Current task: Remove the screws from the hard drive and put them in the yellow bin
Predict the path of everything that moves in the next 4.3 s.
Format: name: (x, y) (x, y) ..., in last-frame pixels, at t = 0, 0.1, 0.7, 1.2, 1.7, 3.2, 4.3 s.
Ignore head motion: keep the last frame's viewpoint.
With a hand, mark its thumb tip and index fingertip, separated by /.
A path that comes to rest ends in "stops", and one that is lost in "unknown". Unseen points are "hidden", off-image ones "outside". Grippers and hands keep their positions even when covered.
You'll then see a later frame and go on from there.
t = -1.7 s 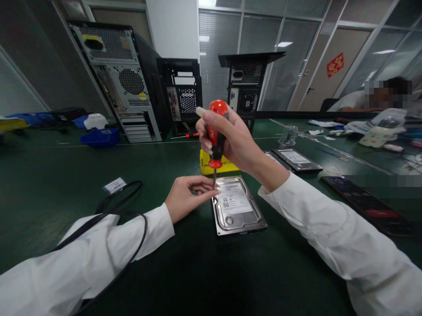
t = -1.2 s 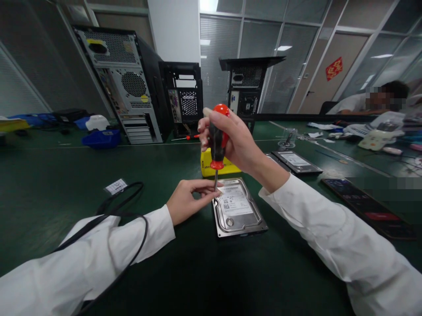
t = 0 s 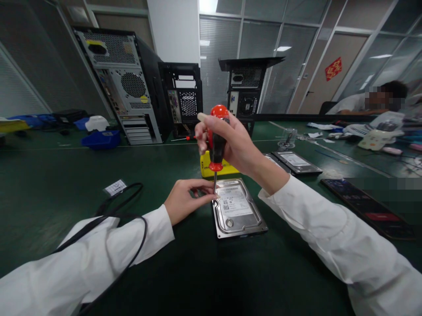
right hand: (204, 116)/(210, 120) (205, 113)/(209, 118) (203, 117)/(209, 121) (199, 122)/(210, 120) (205, 115)/(208, 117) (209, 108)/(196, 117) (219, 99)/(195, 116)

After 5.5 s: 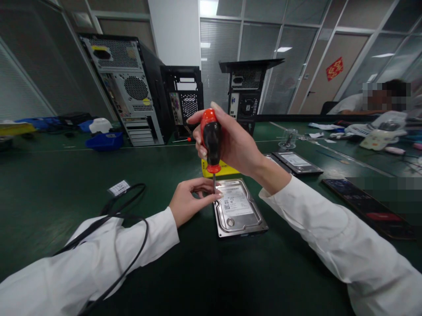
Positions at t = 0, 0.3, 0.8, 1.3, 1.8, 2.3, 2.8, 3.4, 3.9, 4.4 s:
left hand: (222, 196)/(219, 187) (223, 196)/(219, 186) (223, 195)/(220, 189) (223, 196)/(220, 195) (220, 195)/(220, 196) (222, 200)/(221, 185) (221, 198)/(221, 187) (222, 198)/(218, 188) (223, 199)/(220, 189) (223, 200)/(219, 194)
right hand: (213, 105)/(193, 124) (198, 127)/(211, 120) (209, 112)/(209, 122) (212, 106)/(196, 120) (214, 109)/(195, 115) (215, 107)/(197, 116) (215, 109)/(201, 119) (226, 98)/(200, 124) (207, 117)/(214, 126) (210, 107)/(203, 125)

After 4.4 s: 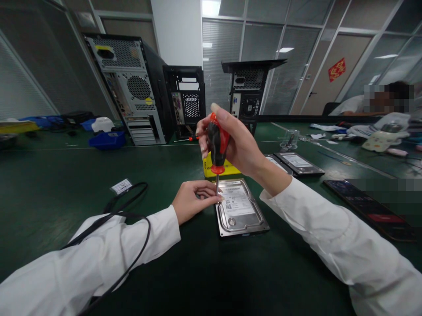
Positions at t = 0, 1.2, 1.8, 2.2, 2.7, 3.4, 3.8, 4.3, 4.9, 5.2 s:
right hand: (214, 108)/(206, 125) (220, 105)/(198, 122) (224, 102)/(201, 121) (214, 113)/(212, 124) (210, 119)/(213, 124) (213, 116)/(216, 122) (213, 113)/(212, 122) (216, 109)/(207, 120) (209, 120)/(213, 121) (229, 103)/(204, 120)

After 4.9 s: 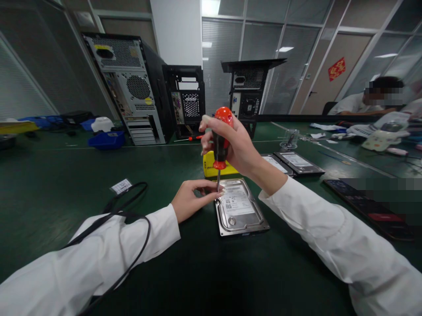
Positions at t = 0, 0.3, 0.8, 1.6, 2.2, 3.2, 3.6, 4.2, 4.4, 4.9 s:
red and black screwdriver: hidden hidden hidden hidden hidden (267, 174) (265, 183) (262, 186) (261, 185) (257, 177)
left hand: (223, 194)/(224, 190) (223, 196)/(223, 190) (222, 195)/(221, 189) (222, 196)/(221, 190) (222, 196)/(221, 189) (208, 166)/(203, 168) (206, 165)/(203, 165) (199, 165)/(196, 165) (199, 165)/(195, 165) (194, 153)/(190, 153)
right hand: (208, 119)/(212, 120) (228, 102)/(203, 119) (224, 103)/(202, 115) (207, 116)/(213, 130) (205, 120)/(194, 134) (246, 155)/(246, 156) (246, 168)/(247, 166) (244, 172)/(245, 168) (243, 172)/(243, 168) (245, 148)/(241, 149)

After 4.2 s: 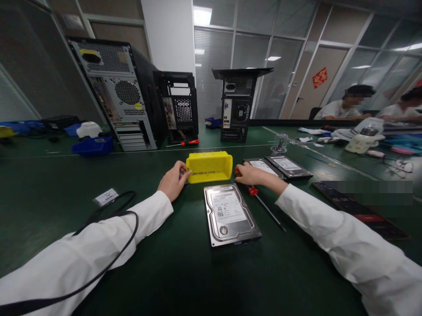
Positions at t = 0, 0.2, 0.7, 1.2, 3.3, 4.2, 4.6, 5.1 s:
left hand: (191, 172)/(187, 172) (191, 172)/(187, 172) (185, 161)/(181, 160) (196, 180)/(195, 184) (198, 187)/(198, 180) (224, 188)/(229, 184) (245, 208)/(248, 200) (246, 215)/(247, 205)
right hand: (237, 178)/(237, 173) (236, 178)/(236, 173) (236, 154)/(232, 155) (205, 175)/(204, 169) unknown

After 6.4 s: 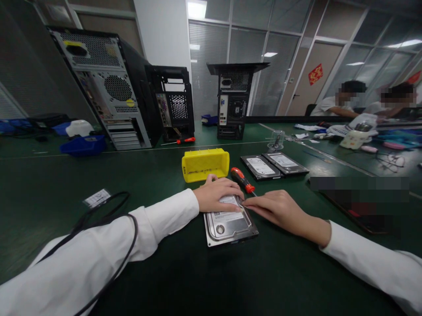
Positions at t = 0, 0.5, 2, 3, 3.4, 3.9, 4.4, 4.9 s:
silver 3.5-inch hard drive: (227, 214) (227, 214) (221, 224) (220, 229) stops
left hand: (243, 213)/(245, 203) (243, 212)/(245, 202) (237, 220)/(242, 209) (235, 225)/(240, 211) stops
right hand: (251, 210)/(243, 205) (249, 205)/(244, 204) (264, 211)/(254, 206) (248, 216)/(238, 213) (250, 220)/(236, 212) stops

